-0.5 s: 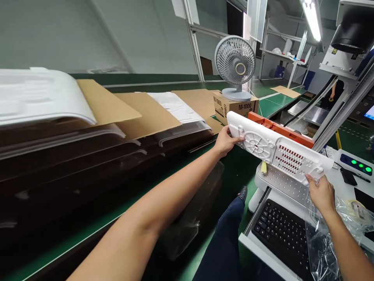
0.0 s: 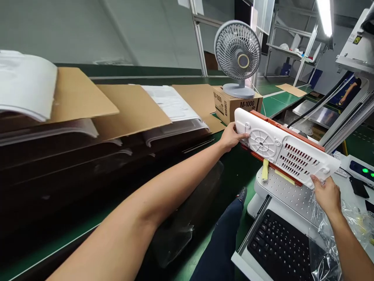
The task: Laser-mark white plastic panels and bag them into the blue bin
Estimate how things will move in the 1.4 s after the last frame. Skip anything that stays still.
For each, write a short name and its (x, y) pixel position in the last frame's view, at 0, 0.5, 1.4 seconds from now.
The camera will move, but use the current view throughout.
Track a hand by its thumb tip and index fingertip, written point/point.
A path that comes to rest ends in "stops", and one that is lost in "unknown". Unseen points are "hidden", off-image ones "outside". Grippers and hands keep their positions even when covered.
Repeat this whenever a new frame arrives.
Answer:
right hand: (313, 175)/(318, 179) (311, 173)/(317, 174) (319, 181)/(326, 178)

